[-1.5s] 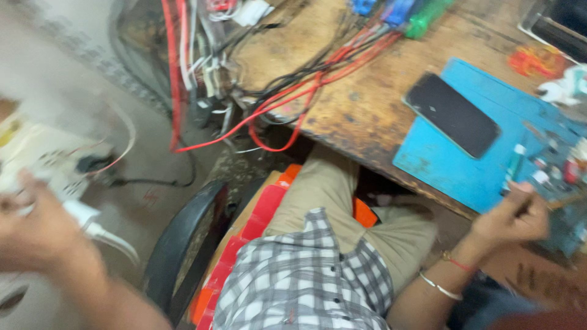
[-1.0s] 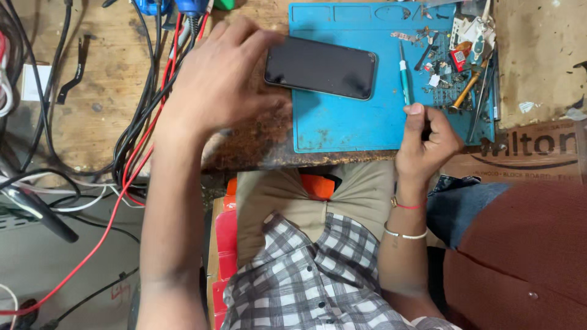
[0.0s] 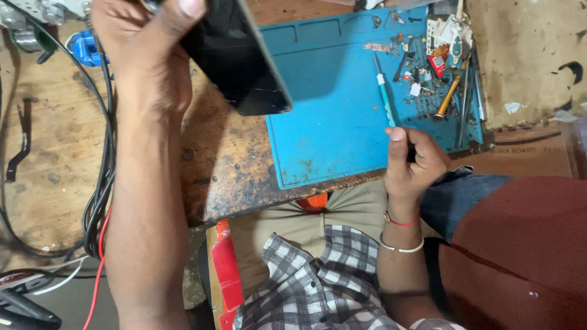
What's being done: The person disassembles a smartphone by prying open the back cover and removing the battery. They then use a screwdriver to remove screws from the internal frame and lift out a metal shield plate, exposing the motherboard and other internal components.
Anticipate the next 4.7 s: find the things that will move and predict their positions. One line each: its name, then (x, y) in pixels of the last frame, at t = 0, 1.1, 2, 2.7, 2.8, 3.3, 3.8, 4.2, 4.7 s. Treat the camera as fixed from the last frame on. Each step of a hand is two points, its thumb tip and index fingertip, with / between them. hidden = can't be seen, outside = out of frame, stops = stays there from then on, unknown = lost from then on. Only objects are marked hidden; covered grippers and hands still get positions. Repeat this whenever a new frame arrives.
black smartphone: (234, 55) (353, 95) (290, 75) (342, 122) (341, 123) (336, 124) (330, 122) (323, 128) (310, 100)
left hand: (199, 10)/outside (317, 125)/(305, 52) (265, 71)/(276, 23) (329, 75)/(345, 69) (329, 76)/(345, 71) (325, 78)/(341, 72) (320, 72)/(332, 75) (311, 74)/(308, 83) (311, 105)/(298, 84)
right hand: (398, 129)/(393, 132) (401, 81)/(466, 41) (345, 134)/(357, 117) (368, 67)/(362, 60) (367, 68)/(363, 60) (364, 71)/(363, 60) (356, 71)/(358, 63) (340, 72)/(351, 63) (374, 35)/(383, 38)

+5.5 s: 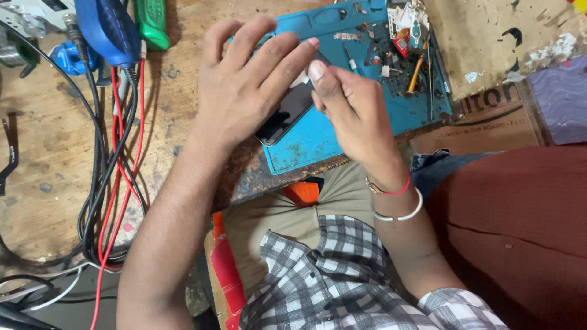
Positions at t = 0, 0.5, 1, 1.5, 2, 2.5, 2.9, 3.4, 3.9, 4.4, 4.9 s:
black smartphone: (288, 110) (288, 110) (306, 116) (320, 77) (319, 86) (315, 87) (318, 86) (316, 84) (316, 88) (312, 94) (314, 94)
teal and white glue tube: (299, 79) (275, 77) outside stops
black glue cap with pin: hidden (382, 104) (411, 98) (390, 76) (354, 66) (352, 67) (342, 69) (369, 18) (334, 68) (337, 69) (340, 70)
left hand: (295, 73)/(309, 35) (293, 94)/(294, 54) (332, 83)/(302, 44) (293, 91)/(291, 62) (295, 92)/(297, 81) (294, 88)/(295, 78) (294, 87)/(296, 76) (293, 84)/(297, 72) (292, 83)/(297, 69) (291, 87)/(300, 68) (292, 89)/(300, 70)
right hand: (321, 67)/(326, 97) (385, 102)/(401, 97) (406, 103)/(419, 94) (390, 81)/(401, 68) (355, 72)/(360, 52) (354, 73)/(357, 53) (344, 74)/(342, 56) (370, 27)/(368, 9) (340, 77)/(327, 63) (345, 99)/(326, 71) (347, 94)/(329, 65)

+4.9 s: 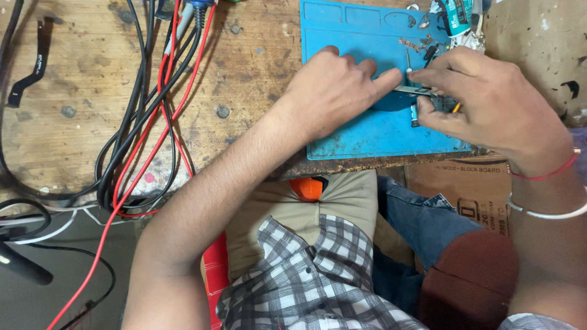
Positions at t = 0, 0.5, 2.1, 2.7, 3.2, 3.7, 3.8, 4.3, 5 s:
black smartphone: (393, 99) (395, 100) (365, 54) (382, 62) (373, 67) (374, 63) (346, 70) (379, 55) (376, 58)
left hand: (364, 89)/(381, 74) (361, 90)/(381, 76) (377, 22)/(376, 19) (348, 9)/(355, 19) (338, 7)/(344, 22) unknown
right hand: (426, 108)/(420, 77) (433, 93)/(429, 78) unknown

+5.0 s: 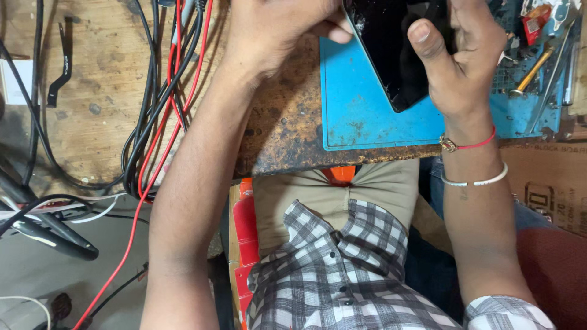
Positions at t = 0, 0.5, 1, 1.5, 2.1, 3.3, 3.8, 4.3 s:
black smartphone: (393, 46) (398, 46) (397, 46) (397, 45) (406, 48) (384, 68) (398, 59) (433, 60)
right hand: (418, 38)/outside (426, 19)/(425, 10) (424, 4)/(420, 18) outside/(428, 3) outside/(438, 15) (396, 65)/(412, 24) unknown

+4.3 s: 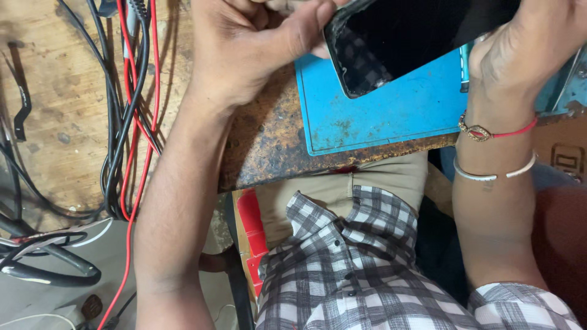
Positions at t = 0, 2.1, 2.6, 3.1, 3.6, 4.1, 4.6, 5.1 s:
black smartphone: (413, 35) (307, 48) (391, 38) outside (353, 18) (352, 17) (316, 15) outside
mint green phone back cover: hidden hidden (396, 38) outside (372, 23) (374, 17) (336, 17) outside
left hand: (316, 11)/(322, 1) outside (337, 43)/outside (339, 16)/outside (381, 29)/outside (369, 35)/outside outside outside
right hand: outside (324, 115)/outside outside/(374, 20) outside outside outside (360, 26)/outside (357, 45)/outside

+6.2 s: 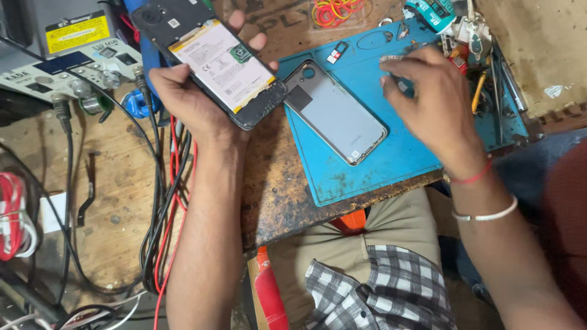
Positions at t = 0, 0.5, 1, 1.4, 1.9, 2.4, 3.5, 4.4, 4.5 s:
black smartphone: (209, 60) (219, 53) (264, 65) (253, 63) (244, 51) (248, 59) (253, 68) (330, 102) (341, 120)
teal precision screwdriver: (405, 87) (405, 87) (405, 87) (405, 87) (405, 87) (405, 87) (405, 87) (438, 98) (472, 94)
SIM card tray: (338, 52) (336, 48) (344, 42) (342, 47) (329, 69) (328, 106) (326, 107) hidden hidden
left hand: (177, 62)/(212, 12) (182, 54)/outside (222, 50)/(286, 11) (211, 46)/(268, 12) (203, 42)/(251, 13) (204, 43)/(248, 23) (207, 48)/(245, 30) (320, 105)/(297, 30) (346, 147)/(318, 55)
right hand: (384, 84)/(382, 69) (345, 53)/(339, 37) (351, 42)/(349, 28) (349, 45)/(344, 31) (337, 73)/(338, 62) (330, 99)/(329, 89) (324, 143)/(351, 74) (443, 109)/(452, 100) (475, 108)/(488, 99)

